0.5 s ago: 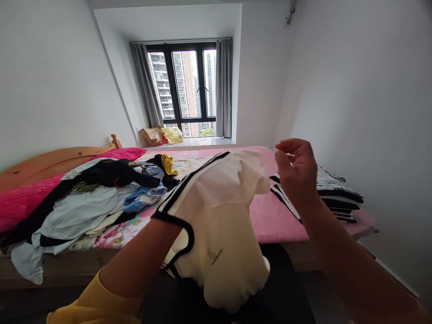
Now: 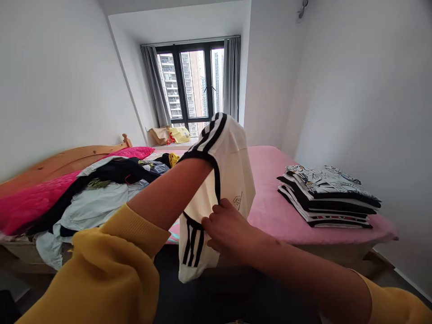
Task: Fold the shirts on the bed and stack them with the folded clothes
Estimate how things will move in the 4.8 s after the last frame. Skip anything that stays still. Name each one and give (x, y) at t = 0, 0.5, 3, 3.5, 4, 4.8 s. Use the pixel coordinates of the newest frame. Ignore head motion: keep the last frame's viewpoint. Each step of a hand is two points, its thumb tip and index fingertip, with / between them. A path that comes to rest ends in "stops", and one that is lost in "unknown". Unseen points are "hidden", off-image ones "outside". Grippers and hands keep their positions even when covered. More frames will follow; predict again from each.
cream T-shirt with black trim: (226, 184) (230, 218) (227, 205) hidden hidden (221, 194)
right hand: (212, 235)/(211, 228) (259, 171)/(252, 169) (390, 113)/(384, 115) unknown

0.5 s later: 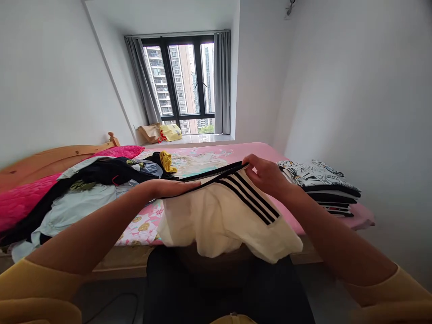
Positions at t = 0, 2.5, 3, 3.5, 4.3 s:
cream T-shirt with black trim: (223, 216) (219, 203) hidden hidden (214, 192)
right hand: (249, 168)/(243, 166) (367, 110)/(362, 112) unknown

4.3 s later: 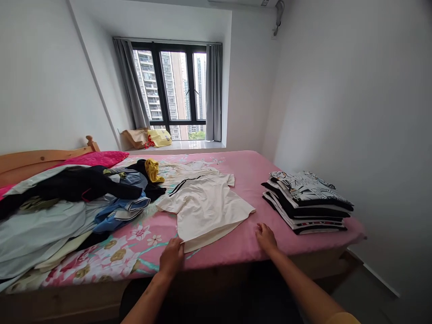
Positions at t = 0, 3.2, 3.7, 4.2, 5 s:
cream T-shirt with black trim: (206, 209) hidden hidden (209, 227) (207, 231)

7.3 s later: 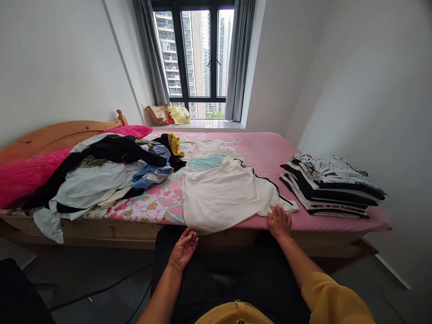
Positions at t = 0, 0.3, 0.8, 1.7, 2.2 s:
right hand: (270, 213)/(271, 206) (284, 208)/(282, 204) (293, 205)/(295, 206) (297, 206)/(299, 204) (310, 201)/(306, 204)

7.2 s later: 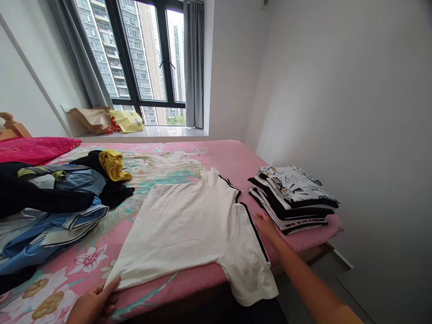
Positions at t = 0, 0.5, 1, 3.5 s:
cream T-shirt with black trim: (192, 229) (196, 227) (195, 228) (164, 247)

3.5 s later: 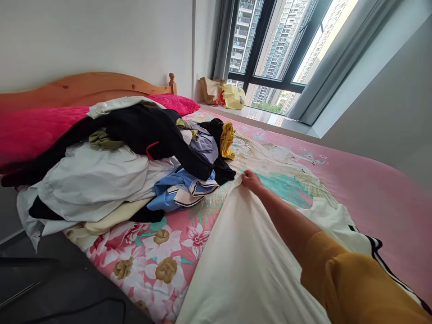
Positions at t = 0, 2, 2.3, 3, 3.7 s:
cream T-shirt with black trim: (260, 265) (296, 281) stops
right hand: (242, 175)/(240, 174) (362, 247)/(364, 236) outside outside outside

